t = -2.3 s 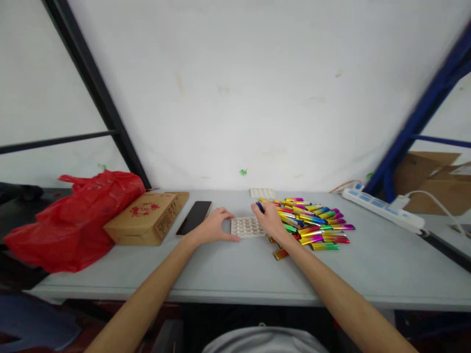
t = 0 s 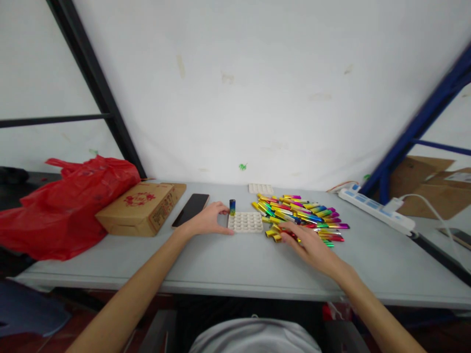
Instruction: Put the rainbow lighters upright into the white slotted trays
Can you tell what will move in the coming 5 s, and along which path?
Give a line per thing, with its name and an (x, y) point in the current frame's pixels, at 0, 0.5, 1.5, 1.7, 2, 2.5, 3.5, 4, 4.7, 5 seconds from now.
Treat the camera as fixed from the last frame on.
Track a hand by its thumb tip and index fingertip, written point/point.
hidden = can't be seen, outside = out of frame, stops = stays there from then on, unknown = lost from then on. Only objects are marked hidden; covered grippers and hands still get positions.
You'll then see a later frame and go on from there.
red and gold lighter: (285, 236) (253, 196) (252, 207) (252, 208) (252, 207) (239, 210) (231, 208) stops
silver and gold lighter: hidden hidden hidden hidden hidden hidden hidden (280, 205) (257, 204) (257, 202)
right hand: (283, 236)/(274, 230) (251, 185)/(249, 197) (250, 196)/(251, 213) (248, 198)/(252, 215) (249, 194)/(248, 213) (236, 204)/(240, 209) (274, 207)/(276, 208) (278, 209)/(275, 204) (252, 202)/(251, 201) (249, 199)/(255, 207)

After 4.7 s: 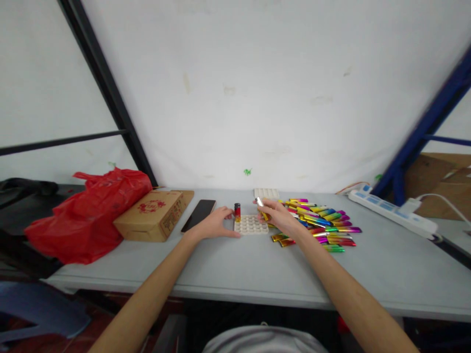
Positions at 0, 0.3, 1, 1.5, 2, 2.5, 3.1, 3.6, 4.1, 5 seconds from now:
silver and gold lighter: (262, 208) (262, 206) (257, 206) (241, 218) (237, 217) stops
green and gold lighter: hidden hidden hidden hidden hidden hidden (277, 208) (261, 208) (258, 209) (250, 220)
right hand: (257, 207)/(257, 205) (254, 203)/(260, 212) (253, 204)/(254, 214) (239, 216)/(243, 220) (236, 220)/(240, 218) (279, 213)/(279, 210) (273, 213)/(272, 211) (259, 204)/(258, 207) (248, 207)/(255, 219) (244, 214)/(251, 222)

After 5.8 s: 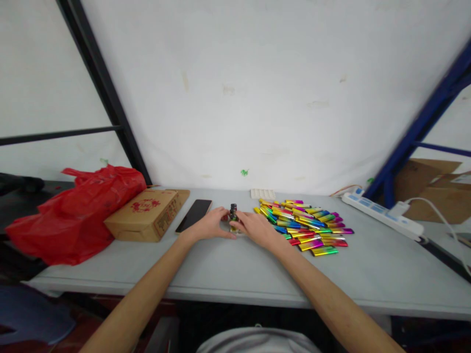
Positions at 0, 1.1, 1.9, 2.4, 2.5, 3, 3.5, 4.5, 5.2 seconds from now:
red and gold lighter: hidden (272, 202) (259, 205) (258, 212) (257, 211) (242, 220) (234, 225) stops
blue and gold lighter: hidden hidden hidden hidden hidden hidden (283, 224) (279, 221) (269, 202)
right hand: (232, 224)/(234, 220) (271, 201)/(269, 200) (254, 200)/(254, 208) (249, 208)/(256, 220) (247, 207)/(255, 219) (239, 217)/(246, 226) (232, 228)/(236, 225) (274, 231)/(276, 229) (260, 202)/(260, 201)

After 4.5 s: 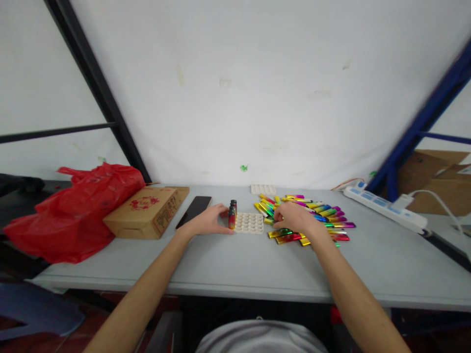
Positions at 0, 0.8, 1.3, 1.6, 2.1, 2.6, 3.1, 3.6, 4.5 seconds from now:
blue and gold lighter: (280, 217) (269, 197) (265, 202) (265, 201) (263, 206) (254, 208) (245, 208) stops
right hand: (275, 226)/(277, 225) (260, 198)/(260, 197) (263, 190)/(261, 198) (256, 196)/(264, 210) (255, 202)/(262, 214) (249, 203)/(255, 212) (244, 211)/(248, 211) (271, 203)/(272, 201) (264, 210)/(268, 208)

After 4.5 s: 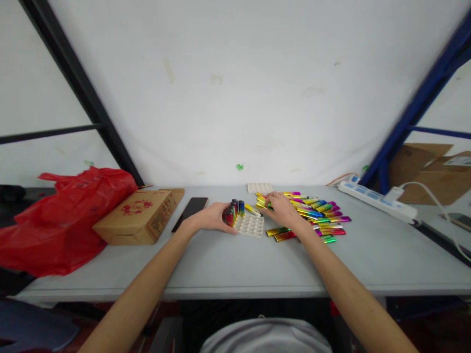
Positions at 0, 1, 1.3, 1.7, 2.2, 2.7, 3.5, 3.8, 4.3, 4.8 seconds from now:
green and gold lighter: (264, 203) (265, 197) (265, 202) (262, 200) (250, 207) stops
magenta and gold lighter: hidden hidden hidden hidden hidden (294, 194) (292, 193) (282, 188) (264, 188) (267, 197)
left hand: (235, 234)/(236, 215) (245, 227)/(237, 217) stops
right hand: (262, 208)/(266, 207) (259, 192)/(262, 203) (256, 198)/(265, 211) (254, 197)/(258, 207) (248, 205)/(254, 211) (245, 210)/(251, 209) (288, 194)/(285, 193) (282, 182)/(282, 175) (266, 191)/(271, 191) (259, 193)/(257, 199)

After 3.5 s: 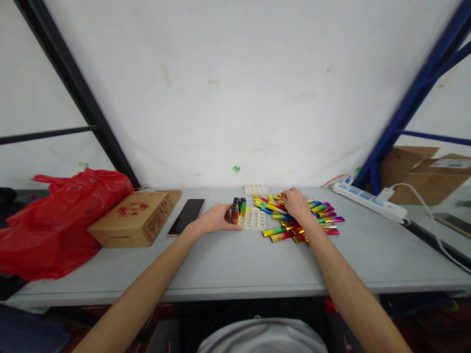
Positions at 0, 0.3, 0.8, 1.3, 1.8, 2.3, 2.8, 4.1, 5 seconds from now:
magenta and gold lighter: (288, 194) (278, 189) (259, 189) (262, 198) (257, 202) (262, 204) (259, 205) (243, 212) (242, 212)
right hand: (284, 195)/(281, 195) (278, 184)/(278, 177) (262, 192)/(267, 193) (255, 195)/(253, 200) (253, 194)/(258, 208) (254, 201)/(259, 211) (250, 202)/(259, 214) (244, 211)/(246, 213) (275, 205)/(276, 204)

